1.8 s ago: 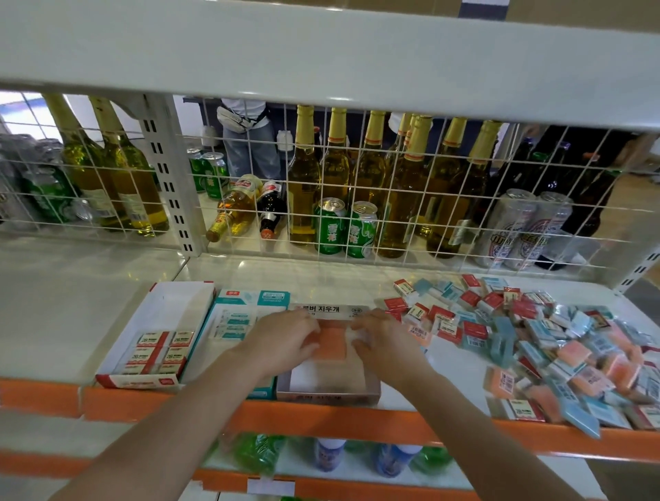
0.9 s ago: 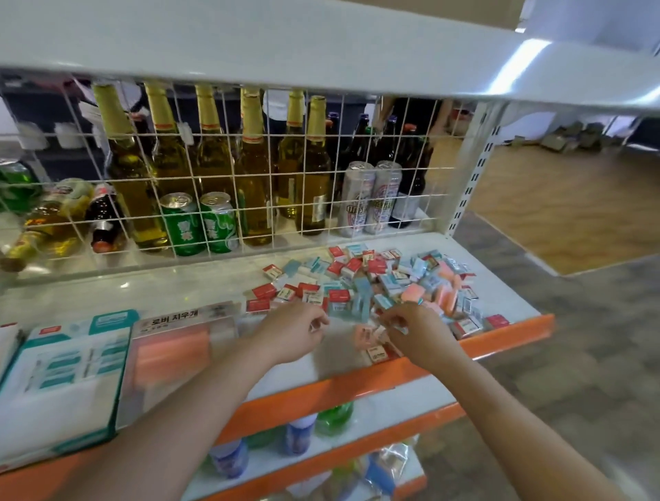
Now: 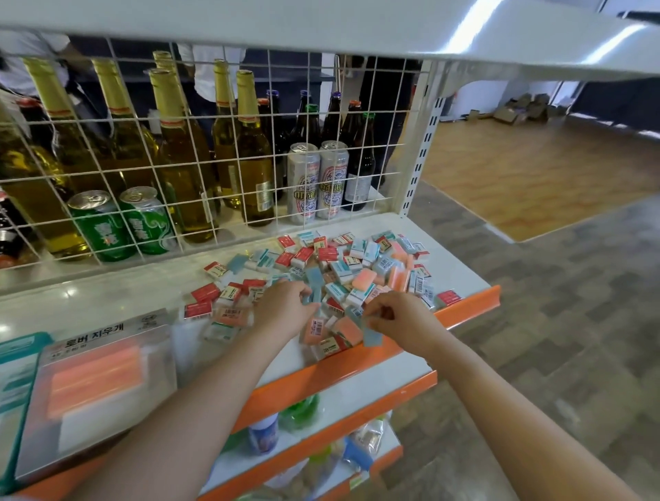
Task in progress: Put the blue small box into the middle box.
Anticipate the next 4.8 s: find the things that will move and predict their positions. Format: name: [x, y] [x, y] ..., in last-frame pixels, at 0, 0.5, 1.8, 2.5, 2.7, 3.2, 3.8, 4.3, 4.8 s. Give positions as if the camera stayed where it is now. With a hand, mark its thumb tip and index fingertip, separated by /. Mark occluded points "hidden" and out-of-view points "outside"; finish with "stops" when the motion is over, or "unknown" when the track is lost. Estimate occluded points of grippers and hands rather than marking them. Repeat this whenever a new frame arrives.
light blue eraser: [313, 282] [314, 284] [260, 352] [256, 332] [245, 329] [241, 306] [244, 322] [142, 338] [62, 374]
light blue eraser: [371, 333] [364, 317] [311, 335] [311, 333] [308, 333] [292, 294] [284, 308] [189, 322] [147, 343]
left hand: [319, 298]/[309, 287] [307, 289]/[304, 297] [256, 355]/[259, 328] [257, 331]/[259, 320] [244, 323]/[250, 301] [227, 311]/[225, 300] [229, 328]/[229, 315] [125, 346]/[122, 334] [30, 386]/[39, 364]
right hand: [368, 316]/[363, 315] [366, 300]/[365, 300] [326, 327]/[317, 314] [327, 331]/[306, 317] [315, 330]/[290, 318] [303, 293]/[290, 273] [294, 310]/[293, 297] [208, 318]/[196, 308] [162, 325]/[149, 319]

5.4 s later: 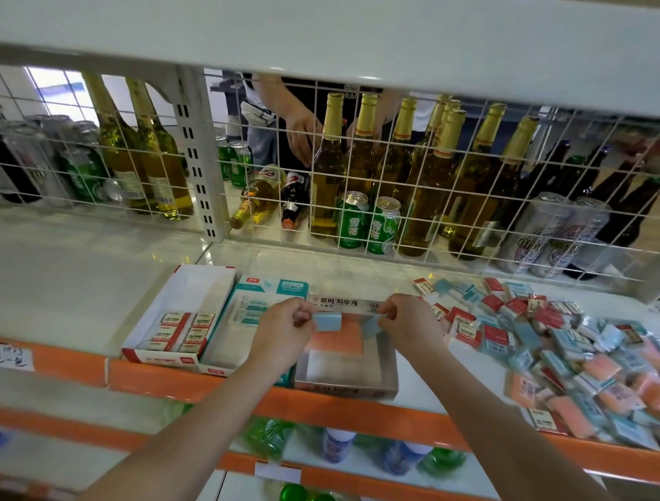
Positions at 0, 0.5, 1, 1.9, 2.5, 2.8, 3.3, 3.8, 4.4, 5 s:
light blue eraser: [327, 321] [329, 322] [349, 333] [369, 343] [372, 343] stops
white and teal eraser: hidden hidden hidden hidden hidden hidden hidden hidden [430, 352] [485, 352]
left hand: [312, 317]/[317, 306] [313, 318]/[319, 307] [336, 326]/[340, 316] [353, 331]/[355, 326] [345, 342]/[340, 338] [344, 341]/[338, 342] [376, 334]/[380, 321] [450, 353]/[450, 345] [439, 358]/[440, 344] [500, 358]/[496, 339]
right hand: [385, 312]/[379, 308] [388, 320]/[386, 322] [389, 323]/[384, 312] [383, 339]/[376, 334] [378, 341]/[376, 337] [379, 338]/[377, 338] [419, 336]/[411, 318] [527, 378]/[512, 353] [545, 366]/[534, 346] [596, 370]/[589, 348]

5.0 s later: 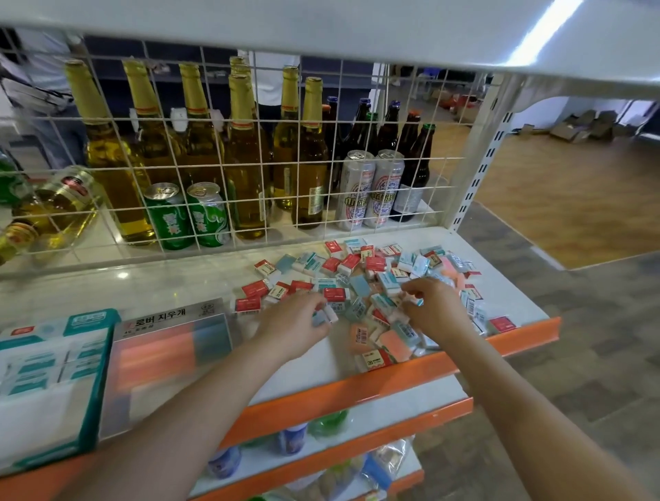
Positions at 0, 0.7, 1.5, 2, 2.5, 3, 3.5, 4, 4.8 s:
white and teal eraser: [325, 315] [317, 290] [302, 325] [305, 334] [300, 314] [294, 326] [199, 324] [29, 384] [19, 411]
white and teal eraser: [412, 300] [386, 275] [353, 306] [356, 312] [352, 308] [343, 320] [248, 316] [69, 367] [42, 399]
left hand: [333, 318]/[330, 300] [325, 297]/[316, 278] [301, 328]/[301, 313] [299, 342]/[302, 328] [282, 318]/[293, 304] [276, 326]/[287, 312] [174, 325]/[186, 307] outside/[13, 365] [6, 413]/[18, 398]
right hand: [406, 300]/[402, 282] [380, 280]/[391, 274] [346, 314]/[347, 295] [367, 309]/[360, 299] [376, 309]/[365, 299] [367, 317]/[354, 309] [272, 307]/[260, 300] [100, 341]/[93, 336] [51, 390]/[56, 364]

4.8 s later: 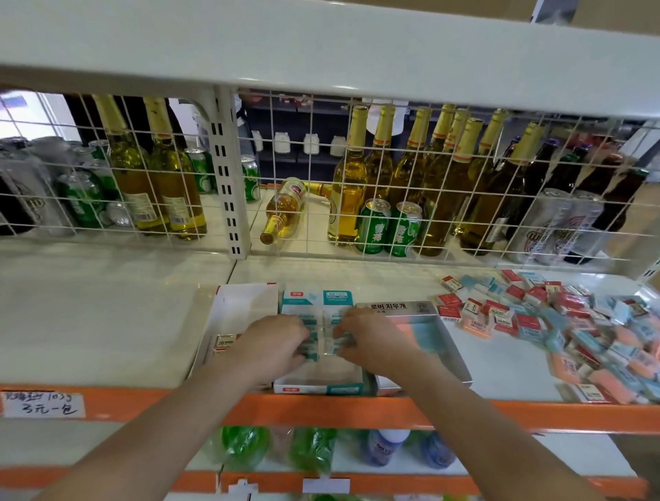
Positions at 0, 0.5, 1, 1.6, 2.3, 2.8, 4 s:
light blue eraser: [529, 335] [529, 335] [529, 335] [529, 335] [529, 335] [529, 335] [488, 344]
light blue eraser: [555, 342] [555, 342] [555, 342] [555, 342] [555, 342] hidden [543, 350]
left hand: [306, 350]/[305, 342] [303, 345]/[295, 342] [317, 340]/[316, 338] [448, 324]/[450, 320] [503, 324]/[497, 319] [524, 329]/[517, 318] [494, 347]/[495, 339]
right hand: [337, 342]/[330, 324] [336, 344]/[340, 339] [345, 335]/[336, 321] [498, 339]/[489, 326] [570, 341]/[546, 329] [574, 322]/[561, 318] [564, 347]/[542, 339]

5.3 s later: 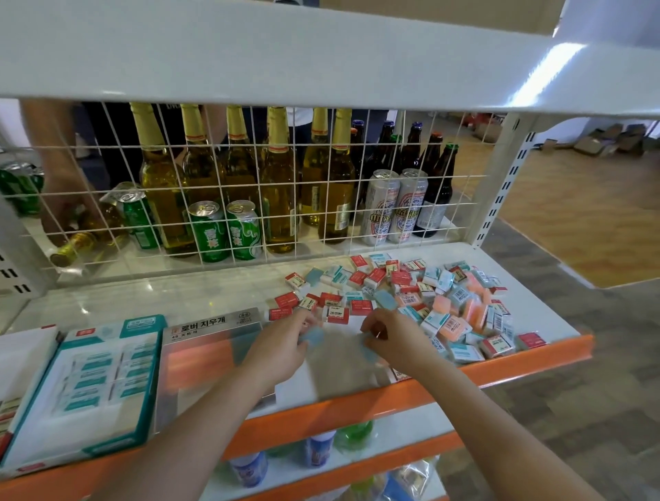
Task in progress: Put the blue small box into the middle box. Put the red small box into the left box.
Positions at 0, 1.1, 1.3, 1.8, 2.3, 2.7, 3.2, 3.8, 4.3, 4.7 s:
light blue eraser: [312, 336] [320, 315] [313, 323] [239, 338] [169, 374] [201, 379] [210, 396] [221, 384] [231, 382] hidden
light blue eraser: [369, 346] [358, 315] [350, 324] [284, 331] [221, 364] [242, 373] [244, 376] [247, 374] [254, 375] hidden
left hand: [307, 337]/[317, 317] [305, 315]/[306, 303] [297, 323]/[299, 316] [225, 334]/[224, 325] [153, 369]/[155, 355] [187, 369]/[194, 351] [200, 382]/[207, 375] [217, 381]/[217, 360] [269, 323]/[274, 319] [314, 312]/[312, 307]
right hand: [367, 332]/[360, 326] [375, 317]/[362, 303] [367, 322]/[354, 308] [299, 323]/[288, 315] [240, 345]/[224, 343] [257, 350]/[243, 349] [251, 367]/[241, 359] [248, 367]/[239, 350] [326, 319]/[316, 312] [354, 305]/[348, 303]

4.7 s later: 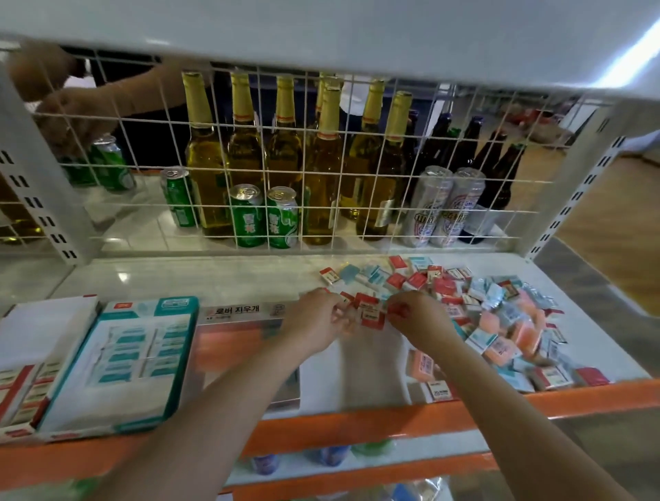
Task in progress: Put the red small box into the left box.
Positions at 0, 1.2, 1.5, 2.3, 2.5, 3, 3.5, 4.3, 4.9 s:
red and white eraser: [343, 304] [372, 324] [359, 317] [347, 330] [353, 336] [344, 327] [325, 341] [124, 332] [37, 352]
red and white eraser: [371, 315] [414, 311] [405, 329] [387, 340] [396, 347] [389, 329] [366, 344] [159, 328] [53, 346]
left hand: [349, 314]/[346, 308] [371, 320]/[371, 307] [353, 311]/[358, 301] [334, 326]/[347, 312] [341, 334]/[351, 322] [329, 327]/[341, 319] [310, 341]/[319, 327] [81, 328]/[103, 310] outside/[20, 326]
right hand: [391, 311]/[385, 307] [429, 303]/[419, 300] [415, 323]/[406, 315] [401, 340]/[393, 325] [407, 348]/[400, 333] [405, 328]/[393, 314] [382, 339]/[371, 327] [175, 322]/[166, 311] [58, 327]/[62, 322]

